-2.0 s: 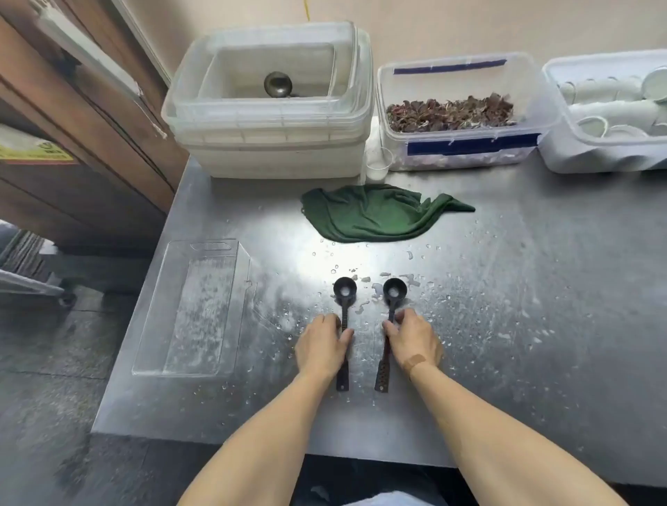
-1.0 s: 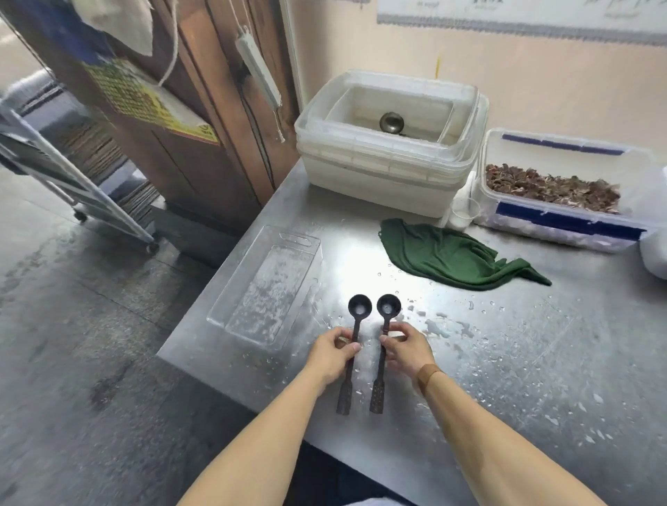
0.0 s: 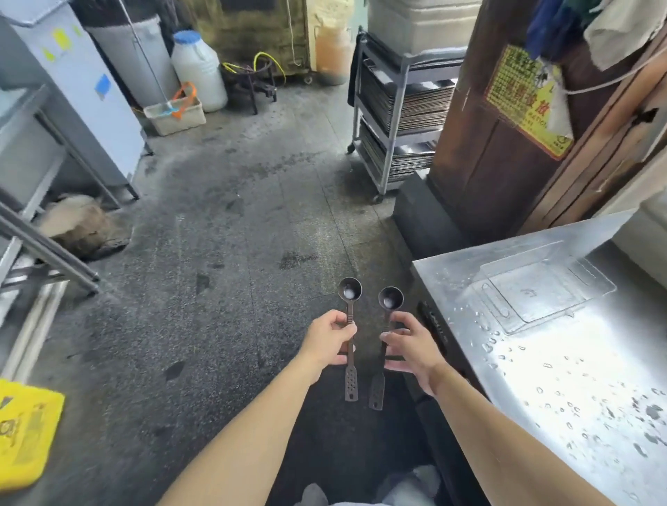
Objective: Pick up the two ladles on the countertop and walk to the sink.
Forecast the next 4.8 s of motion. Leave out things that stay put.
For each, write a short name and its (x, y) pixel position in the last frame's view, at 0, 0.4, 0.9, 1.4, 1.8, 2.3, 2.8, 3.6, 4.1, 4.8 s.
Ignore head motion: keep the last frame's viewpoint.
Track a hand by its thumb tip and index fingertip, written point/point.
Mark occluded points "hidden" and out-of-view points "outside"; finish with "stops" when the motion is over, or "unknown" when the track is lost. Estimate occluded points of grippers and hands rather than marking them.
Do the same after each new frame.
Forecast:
dark brown long-handled ladle: (350, 338) (217, 366) (67, 431) outside outside outside outside hidden hidden outside
dark brown long-handled ladle: (384, 347) (241, 362) (96, 410) outside outside outside outside hidden outside outside
left hand: (355, 325)/(353, 325) (221, 352)/(219, 355) (71, 414)/(61, 421) outside outside outside outside unknown
right hand: (385, 337)/(385, 320) (249, 350)/(246, 330) (109, 398)/(96, 380) outside outside outside outside outside outside outside

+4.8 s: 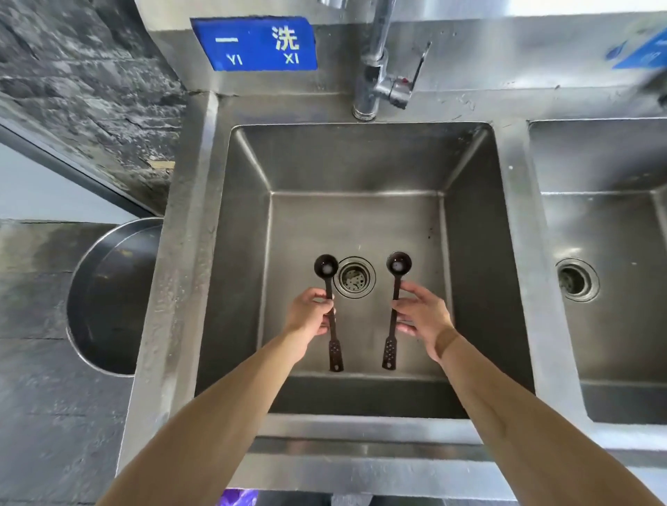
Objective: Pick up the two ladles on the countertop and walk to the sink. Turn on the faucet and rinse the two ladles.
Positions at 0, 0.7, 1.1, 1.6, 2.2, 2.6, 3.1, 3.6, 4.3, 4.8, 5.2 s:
dark brown long-handled ladle: (331, 312) (329, 329) stops
dark brown long-handled ladle: (394, 310) (378, 334) stops
left hand: (329, 305)/(332, 299) (326, 325)/(328, 320) (328, 324)/(326, 322) (316, 232)/(307, 225) (238, 154)/(228, 112) (237, 148)/(225, 105) (237, 147)/(225, 105) (248, 140)/(227, 106) (250, 140)/(228, 106) (247, 150)/(229, 120) (285, 225)/(273, 196)
right hand: (396, 308)/(397, 287) (382, 333)/(378, 322) (375, 325)/(375, 319) (386, 263)/(389, 257) (409, 72)/(429, 67) (418, 55)/(420, 73) (425, 65)/(421, 83) (422, 65)/(417, 84) (426, 68)/(417, 88) (403, 109)/(400, 115) (370, 218)/(373, 215)

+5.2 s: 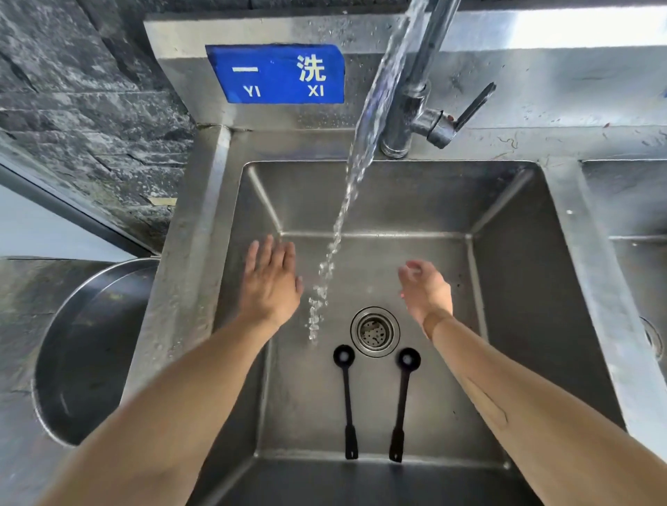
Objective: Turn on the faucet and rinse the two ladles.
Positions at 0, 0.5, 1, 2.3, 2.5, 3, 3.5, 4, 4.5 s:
dark brown long-handled ladle: (348, 401) (348, 401) (353, 400) (318, 368) (316, 371) (313, 327) (329, 246) (316, 315) (309, 375)
left hand: (300, 274)/(288, 239) (341, 390)/(331, 390) (357, 407)/(350, 403) (319, 375)/(321, 360) (316, 377)/(321, 362) (314, 334)/(325, 337) (299, 235)/(332, 254) (294, 301)/(325, 315) (313, 373)/(326, 375)
right hand: (402, 267)/(403, 262) (360, 380)/(363, 366) (353, 393)/(351, 381) (325, 327)/(333, 304) (326, 323)/(328, 304) (331, 281)/(323, 263) (349, 189)/(337, 176) (336, 255)/(327, 248) (324, 303)/(311, 318)

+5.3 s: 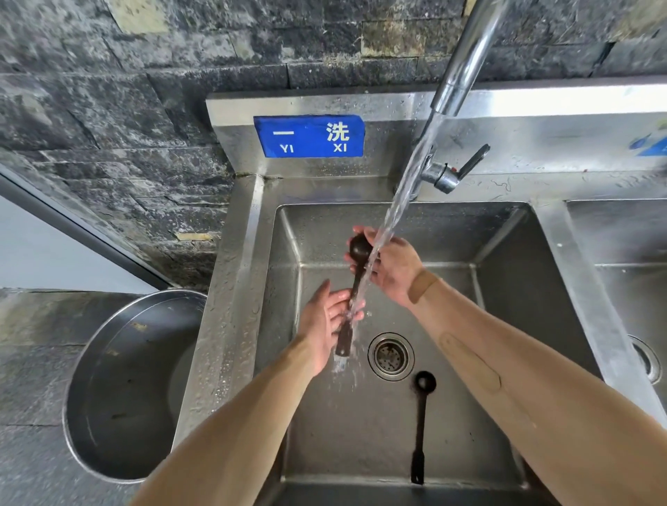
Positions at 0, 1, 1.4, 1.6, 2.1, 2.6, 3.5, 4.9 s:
dark brown long-handled ladle: (352, 295) (346, 382) (368, 432) (374, 429) (363, 431) stops
dark brown long-handled ladle: (421, 426) (421, 426) (421, 426) (421, 426) (423, 422) (421, 424) (363, 378) (351, 272)
left hand: (329, 279)/(356, 292) (344, 375)/(354, 379) (373, 426)/(379, 427) (382, 426)/(382, 419) (382, 424)/(373, 423) (426, 431)/(413, 425) (366, 391)/(377, 383) (338, 262)/(361, 271)
right hand: (367, 233)/(354, 232) (358, 323)/(346, 322) (393, 381)/(385, 378) (395, 397)/(392, 389) (431, 389)/(435, 379) (419, 393)/(427, 373) (359, 345)/(360, 321) (360, 234)/(358, 215)

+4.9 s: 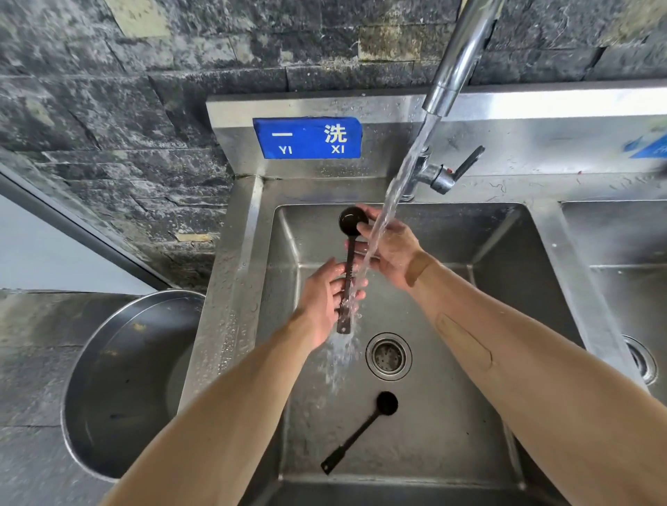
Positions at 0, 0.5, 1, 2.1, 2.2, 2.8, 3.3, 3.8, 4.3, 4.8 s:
dark brown long-handled ladle: (360, 431) (360, 431) (360, 431) (360, 431) (360, 431) (360, 431) (361, 430) (362, 429) (363, 421) (336, 396)
dark brown long-handled ladle: (348, 270) (340, 359) (343, 393) (355, 264) (354, 293) (344, 396) (386, 415) (416, 432) (406, 427) (344, 383)
left hand: (335, 261)/(358, 270) (332, 356)/(356, 363) (349, 389)/(350, 391) (328, 252)/(358, 264) (332, 276)/(359, 287) (346, 391)/(358, 392) (387, 405)/(393, 403) (373, 424)/(365, 414) (370, 410)/(374, 404) (336, 376)/(347, 378)
right hand: (357, 233)/(355, 214) (349, 317)/(344, 302) (351, 335)/(341, 338) (366, 211)/(355, 207) (365, 237)/(354, 232) (360, 337)/(345, 337) (388, 391)/(384, 384) (414, 416)/(415, 401) (404, 415)/(402, 385) (341, 368)/(340, 341)

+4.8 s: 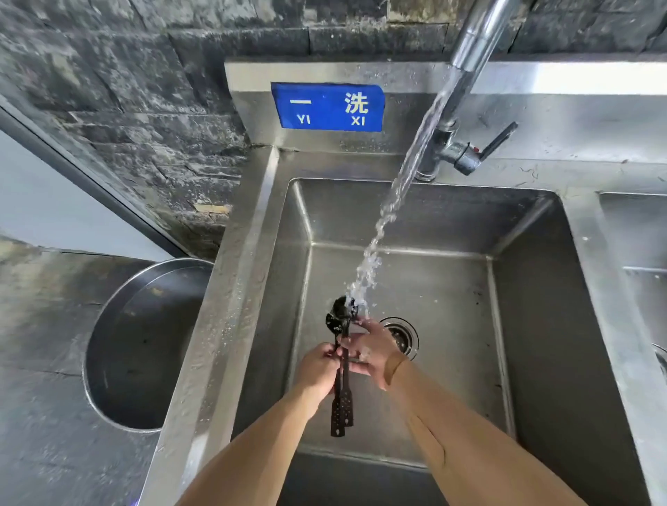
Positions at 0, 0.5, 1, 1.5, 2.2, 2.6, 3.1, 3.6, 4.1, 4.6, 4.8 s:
dark brown long-handled ladle: (337, 373) (345, 285) (348, 281) (345, 359) (345, 290) (345, 266) (347, 349) (355, 282) (375, 197) (425, 317) (466, 334)
dark brown long-handled ladle: (346, 361) (356, 271) (361, 276) (349, 349) (363, 294) (363, 271) (358, 350) (369, 282) (389, 203) (430, 318) (465, 336)
left hand: (338, 353)/(349, 357) (348, 271)/(354, 265) (346, 268)/(356, 264) (339, 336)/(350, 329) (352, 284)/(356, 275) (348, 259)/(356, 249) (349, 337)/(353, 325) (359, 268)/(361, 258) (387, 189)/(390, 178) (430, 298)/(432, 288) (453, 307)/(451, 298)
right hand: (343, 346)/(346, 320) (357, 252)/(364, 231) (370, 264)/(371, 246) (355, 331)/(360, 318) (361, 277)/(357, 267) (364, 253)/(357, 242) (357, 332)/(354, 323) (367, 266)/(365, 256) (387, 190)/(384, 179) (426, 292)/(424, 283) (456, 307)/(456, 298)

